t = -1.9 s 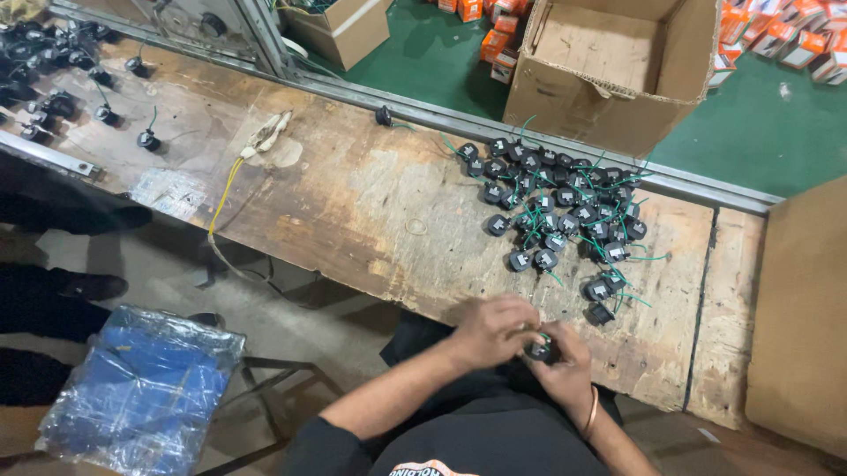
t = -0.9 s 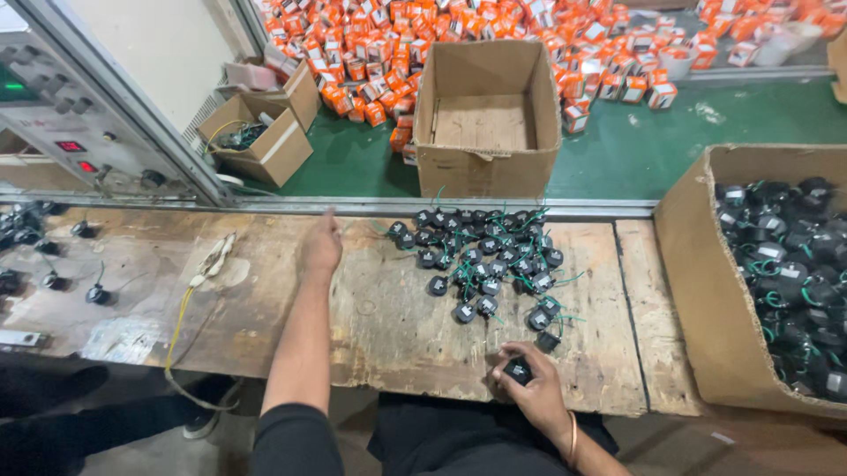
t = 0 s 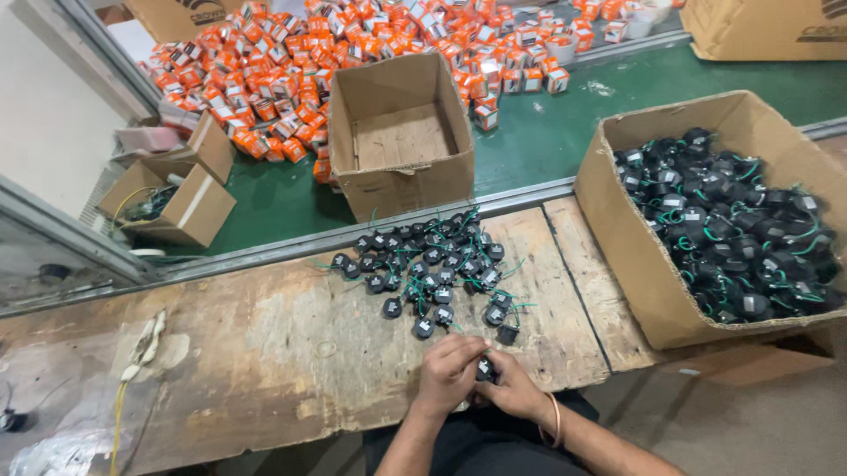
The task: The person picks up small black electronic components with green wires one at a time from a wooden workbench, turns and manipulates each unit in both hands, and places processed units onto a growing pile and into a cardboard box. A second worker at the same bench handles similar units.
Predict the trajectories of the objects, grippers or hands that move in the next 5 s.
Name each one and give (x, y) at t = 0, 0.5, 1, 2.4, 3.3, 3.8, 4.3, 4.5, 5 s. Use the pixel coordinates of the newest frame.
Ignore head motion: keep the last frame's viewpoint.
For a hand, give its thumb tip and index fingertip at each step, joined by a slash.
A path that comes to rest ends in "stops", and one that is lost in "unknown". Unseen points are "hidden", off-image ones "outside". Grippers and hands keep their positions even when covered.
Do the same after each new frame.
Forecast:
black component with green wire: (486, 369) (483, 383) (490, 377) (488, 363) (570, 383) hidden hidden hidden hidden
black component with green wire: (422, 328) (422, 328) (422, 328) (469, 393) (588, 416) hidden hidden hidden hidden
black component with green wire: hidden hidden hidden (428, 317) (428, 317) (428, 317) (417, 341) (410, 347) (469, 380)
left hand: (478, 354)/(485, 345) (484, 371)/(465, 366) (431, 327)/(419, 307) (479, 378)/(465, 372) (436, 340)/(424, 316) (418, 338)/(395, 312) (408, 339)/(399, 330) (405, 344)/(400, 339) (445, 381)/(448, 371)
right hand: (467, 383)/(463, 361) (469, 393)/(475, 374) (481, 393)/(471, 361) (470, 396)/(470, 375) (565, 439)/(574, 411) (723, 199)/(757, 147) (700, 210)/(701, 170) (656, 250)/(663, 224) (442, 394)/(439, 363)

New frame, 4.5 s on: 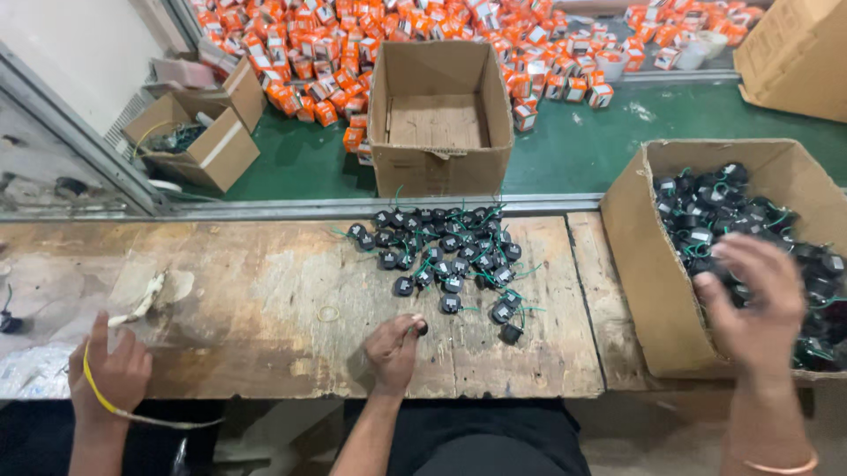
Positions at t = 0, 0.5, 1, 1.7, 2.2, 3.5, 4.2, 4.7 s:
black component with green wire: (420, 327) (471, 370) (467, 367) (463, 370) (476, 354) (476, 366) hidden hidden
black component with green wire: (404, 286) (404, 286) (404, 286) (404, 286) (404, 286) (427, 297) (474, 353) (495, 359)
left hand: (420, 321)/(417, 315) (455, 364)/(460, 355) (462, 361)/(448, 356) (416, 298)/(407, 271) (459, 317)/(452, 307) (422, 301)/(428, 292) (459, 349)/(461, 343) (408, 287)/(400, 285)
right hand: (699, 274)/(714, 249) (445, 377)/(447, 346) (451, 380)/(452, 348) (445, 377)/(447, 349) (457, 360)/(467, 322) (459, 364)/(449, 350) (458, 365)/(461, 335) (459, 363)/(475, 360)

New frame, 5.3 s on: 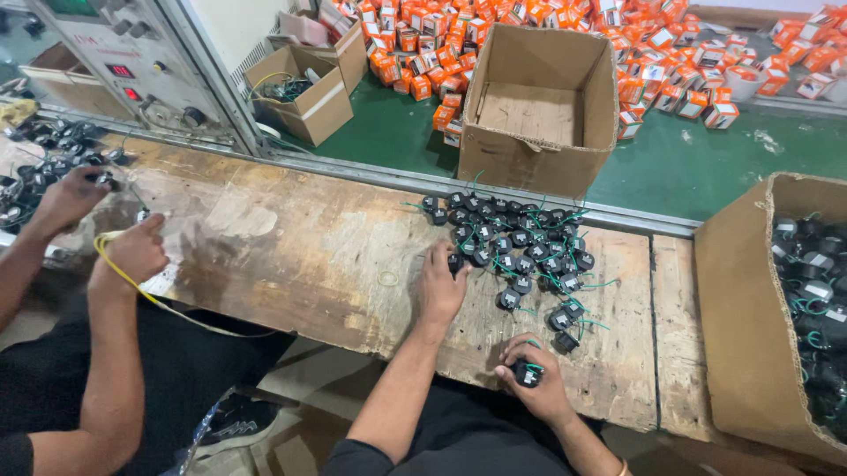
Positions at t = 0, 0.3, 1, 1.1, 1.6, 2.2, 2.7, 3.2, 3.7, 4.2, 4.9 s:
black component with green wire: (528, 374) (534, 372) (556, 356) (542, 361) (535, 366) (538, 363) (543, 357) (541, 351) (541, 367) (556, 335) (556, 331)
black component with green wire: (455, 262) (457, 268) (510, 307) (527, 339) (515, 351) (519, 344) (531, 340) (530, 333) (526, 352) (536, 339) (535, 332)
black component with green wire: hidden hidden hidden hidden (444, 258) (444, 258) (471, 304) (502, 355) (505, 358) (533, 355) (530, 349)
black component with green wire: (508, 299) (508, 299) (508, 299) (508, 299) (508, 299) (508, 299) (508, 299) (508, 299) (508, 299) (508, 298) (465, 312)
left hand: (468, 267)/(453, 248) (463, 266)/(441, 242) (504, 283)/(499, 271) (530, 312)/(530, 302) (528, 341)/(522, 334) (515, 335)/(522, 324) (445, 270)/(458, 260) (500, 341)/(501, 331) (501, 354)/(494, 341) (495, 296)/(490, 268) (461, 308)/(462, 290)
right hand: (496, 371)/(509, 365) (500, 368)/(514, 363) (531, 346)/(539, 317) (512, 354)/(527, 321) (506, 362)/(515, 341) (514, 358)/(520, 336) (520, 356)/(521, 329) (526, 347)/(524, 320) (509, 363)/(515, 342) (554, 338)/(542, 315) (556, 337)/(545, 313)

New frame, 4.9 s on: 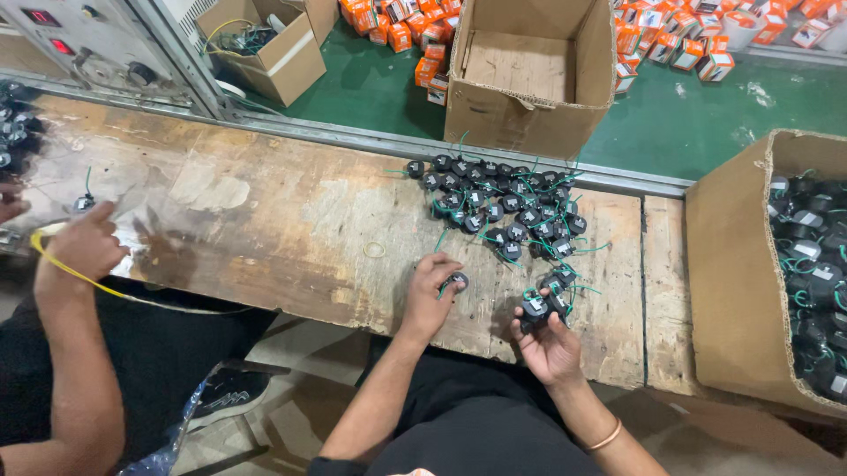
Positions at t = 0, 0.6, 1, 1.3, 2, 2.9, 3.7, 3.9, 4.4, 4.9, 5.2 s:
black component with green wire: (557, 305) (543, 323) (550, 331) (617, 351) hidden hidden hidden hidden hidden hidden hidden
black component with green wire: (535, 307) (539, 305) (547, 312) (613, 332) hidden hidden hidden hidden hidden hidden hidden
black component with green wire: (457, 282) (514, 320) (512, 329) (566, 333) hidden hidden hidden hidden hidden hidden hidden
black component with green wire: hidden (435, 214) (435, 214) (435, 214) (434, 240) (535, 353) (520, 365) (522, 366) (527, 365) (537, 366) (549, 359)
black component with green wire: hidden hidden hidden hidden hidden hidden hidden hidden (455, 263) (527, 353) (537, 345)
left hand: (457, 284)/(458, 265) (524, 308)/(519, 291) (514, 318)/(504, 310) (479, 287)/(470, 278) (428, 240)/(434, 228) (536, 345)/(520, 335) (500, 258)/(492, 227) (472, 246)/(463, 223) (467, 263)/(465, 235) (533, 341)/(531, 322) (529, 347)/(525, 335)
right hand: (556, 312)/(544, 286) (519, 323)/(523, 291) (524, 330)/(537, 299) (583, 345)/(608, 319) unknown

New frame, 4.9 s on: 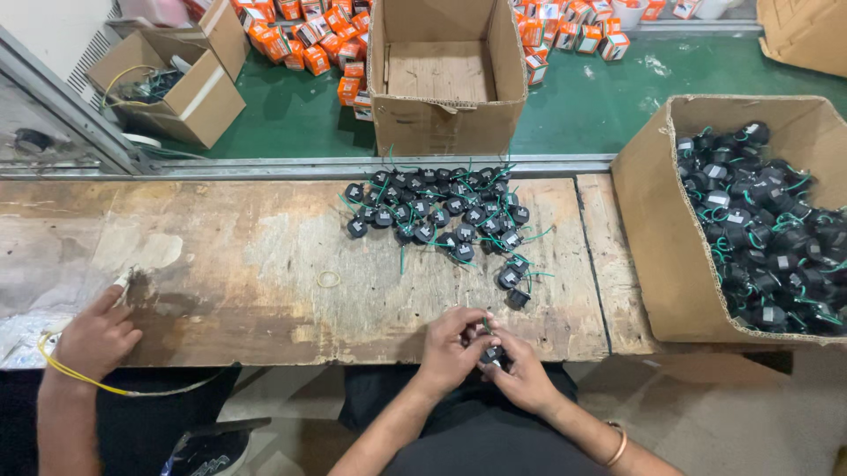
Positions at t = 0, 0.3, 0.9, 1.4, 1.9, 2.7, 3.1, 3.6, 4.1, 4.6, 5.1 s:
black component with green wire: (491, 353) (498, 344) (493, 355) (496, 359) (498, 346) (519, 328) (519, 352) (520, 347) (516, 353) (619, 353) hidden
black component with green wire: hidden hidden hidden hidden (484, 332) (496, 345) (495, 346) (500, 332) (542, 333) (595, 334) hidden
black component with green wire: hidden hidden hidden hidden hidden hidden hidden (460, 316) (496, 340) (599, 345) hidden
black component with green wire: hidden hidden hidden hidden hidden hidden hidden hidden hidden (374, 244) (378, 262)
left hand: (494, 341)/(488, 322) (490, 348)/(484, 338) (412, 241)/(395, 212) (393, 252)/(389, 246) (480, 312)/(470, 307) (491, 331)/(481, 325) (405, 229)/(404, 216) (457, 289)/(450, 275) (492, 334)/(479, 325) (378, 251)/(367, 246) (390, 259)/(381, 245)
right hand: (482, 366)/(482, 331) (484, 362)/(488, 339) (482, 369)/(478, 340) (483, 361)/(473, 354) (479, 360)/(485, 321) (487, 356)/(496, 329) (488, 359)/(504, 352) (498, 351)/(492, 316) (490, 350)/(498, 327) (579, 334)/(597, 315) (727, 261)/(775, 236)

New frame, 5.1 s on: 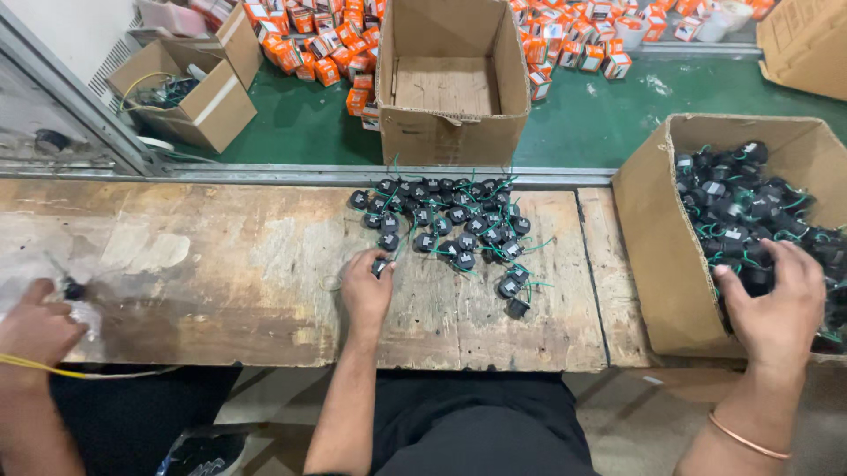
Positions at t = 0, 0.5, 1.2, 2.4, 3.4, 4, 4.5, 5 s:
black component with green wire: (380, 266) (400, 280) (494, 343) (495, 350) (512, 356) hidden hidden hidden
black component with green wire: (388, 242) (388, 242) (388, 242) (407, 279) (496, 350) (493, 354) (489, 354) hidden
black component with green wire: hidden hidden hidden hidden hidden (395, 233) (487, 332) (495, 340)
left hand: (391, 264)/(383, 249) (407, 278)/(406, 270) (484, 349)/(486, 340) (413, 286)/(416, 277) (489, 341)/(483, 338) (398, 232)/(395, 224) (477, 309)/(470, 290) (477, 339)/(475, 330)
right hand: (720, 274)/(766, 250) (552, 325)/(559, 301) (480, 360)/(483, 343) (477, 364)/(490, 310) (486, 353)/(492, 333) (477, 361)/(477, 329) (478, 357)/(481, 315) (477, 355)/(486, 328)

